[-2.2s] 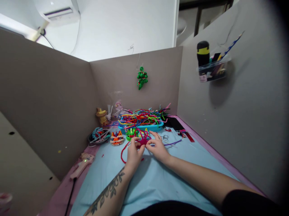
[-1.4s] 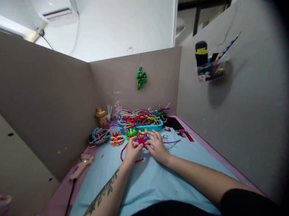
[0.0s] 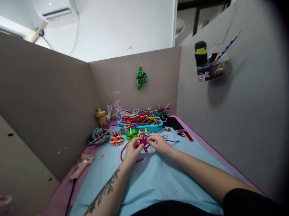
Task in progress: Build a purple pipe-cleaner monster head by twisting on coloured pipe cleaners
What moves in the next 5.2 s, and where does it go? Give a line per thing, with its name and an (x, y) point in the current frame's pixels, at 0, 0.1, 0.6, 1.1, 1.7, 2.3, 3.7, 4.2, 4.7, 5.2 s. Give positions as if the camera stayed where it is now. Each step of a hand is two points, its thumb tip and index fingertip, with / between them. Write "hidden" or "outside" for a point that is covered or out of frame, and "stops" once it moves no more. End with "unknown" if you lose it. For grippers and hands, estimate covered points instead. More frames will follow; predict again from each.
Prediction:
magenta pipe-cleaner head frame: (144, 142) (144, 142) (143, 139) (142, 139) (142, 140) (142, 139) (136, 139) (139, 139) (141, 140) (142, 141)
purple pipe cleaner: (172, 142) (172, 142) (172, 142) (172, 142) (172, 142) (172, 142) (151, 134) (151, 133) (147, 144) (145, 147)
left hand: (144, 144)/(143, 140) (143, 143)/(142, 139) (142, 142)/(140, 138) (142, 142)/(137, 138) (142, 142)/(136, 138) (142, 142)/(136, 136) (136, 139)/(136, 136) (138, 139)/(138, 137) (139, 141)/(139, 138) (140, 142)/(141, 140)
right hand: (148, 141)/(147, 144) (147, 140)/(148, 145) (148, 139)/(148, 143) (147, 140)/(147, 144) (147, 141)/(146, 145) (147, 142)/(147, 145) (155, 134)/(154, 134) (153, 132)/(154, 135) (147, 140)/(150, 143) (145, 144)/(145, 144)

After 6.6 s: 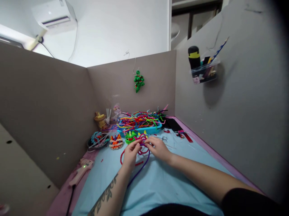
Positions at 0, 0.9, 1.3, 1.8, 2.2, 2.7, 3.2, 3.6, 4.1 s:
magenta pipe-cleaner head frame: (142, 144) (143, 144) (144, 145) (143, 143) (143, 144) (137, 142) (136, 142) (142, 151) (141, 148)
purple pipe cleaner: (144, 163) (146, 161) (148, 160) (142, 167) (142, 155) (143, 155) (139, 153) (154, 131) (143, 131)
left hand: (139, 144)/(141, 141) (142, 146)/(142, 139) (146, 149)/(145, 140) (148, 151)/(147, 142) (148, 152)/(149, 142) (135, 141)/(134, 135) (133, 141)/(133, 136) (141, 145)/(142, 146) (141, 145)/(140, 144)
right hand: (145, 144)/(144, 146) (147, 147)/(142, 143) (148, 143)/(145, 144) (148, 144)/(149, 146) (148, 146)/(151, 148) (146, 151)/(141, 151) (144, 158)/(141, 161) (165, 116)/(165, 118) (156, 126)/(154, 124)

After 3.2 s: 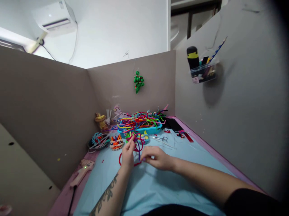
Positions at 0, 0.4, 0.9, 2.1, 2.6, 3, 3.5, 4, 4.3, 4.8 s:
magenta pipe-cleaner head frame: (136, 143) (142, 151) (142, 148) (142, 144) (142, 144) (142, 144) (139, 143) (144, 147) (143, 147) (139, 144)
purple pipe cleaner: (140, 154) (154, 131) (143, 131) (146, 135) (148, 135) (147, 135) (145, 136) (151, 139) (151, 138) (151, 135)
left hand: (133, 141)/(134, 136) (141, 145)/(143, 146) (141, 146)/(140, 144) (144, 148)/(137, 147) (144, 148)/(138, 141) (145, 148)/(138, 143) (142, 146)/(135, 141) (146, 149)/(140, 144) (145, 149)/(140, 144) (142, 145)/(136, 142)
right hand: (144, 158)/(141, 161) (165, 116)/(165, 118) (156, 126)/(154, 125) (144, 145)/(147, 147) (146, 143)/(149, 146) (146, 144)/(147, 148) (148, 140)/(148, 141) (154, 136)/(154, 130) (154, 136)/(150, 135) (154, 133)/(153, 133)

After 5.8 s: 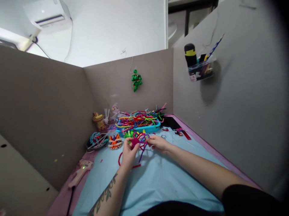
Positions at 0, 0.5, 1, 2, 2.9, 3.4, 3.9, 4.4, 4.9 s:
magenta pipe-cleaner head frame: (137, 142) (136, 141) (130, 139) (139, 143) (140, 141) (133, 139) (136, 140) (133, 140) (139, 143)
purple pipe cleaner: (144, 147) (144, 139) (140, 148) (143, 156) (141, 159) (143, 148) (145, 152) (144, 150) (153, 162)
left hand: (139, 143)/(133, 140) (138, 143)/(132, 140) (134, 141)/(127, 139) (143, 149)/(136, 143) (143, 148)/(138, 142) (133, 140)/(128, 138) (137, 143)/(134, 139) (137, 144)/(134, 141) (143, 146)/(139, 143)
right hand: (146, 140)/(147, 143) (146, 143)/(146, 140) (144, 147)/(146, 152) (146, 144)/(144, 144) (145, 143)/(146, 147) (145, 143)/(145, 146) (145, 142)/(144, 145) (143, 148)/(142, 154) (145, 146)/(143, 145)

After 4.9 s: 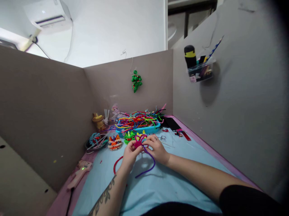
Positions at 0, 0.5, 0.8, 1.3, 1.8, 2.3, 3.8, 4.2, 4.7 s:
purple pipe cleaner: (154, 163) (137, 159) (137, 137) (143, 131) (152, 128) (152, 130) (149, 137) (146, 146) (147, 134)
left hand: (143, 147)/(139, 144) (144, 149)/(141, 146) (145, 150)/(142, 146) (145, 151)/(142, 145) (136, 144)/(133, 138) (143, 147)/(138, 139) (140, 145)/(134, 138) (139, 144)/(134, 136) (138, 144)/(133, 136)
right hand: (145, 147)/(143, 146) (143, 146)/(146, 149) (144, 147)/(148, 149) (145, 144)/(146, 143) (147, 138)/(149, 142) (144, 142)/(145, 145) (151, 133)/(149, 134) (144, 144)/(146, 146) (144, 146)/(145, 144)

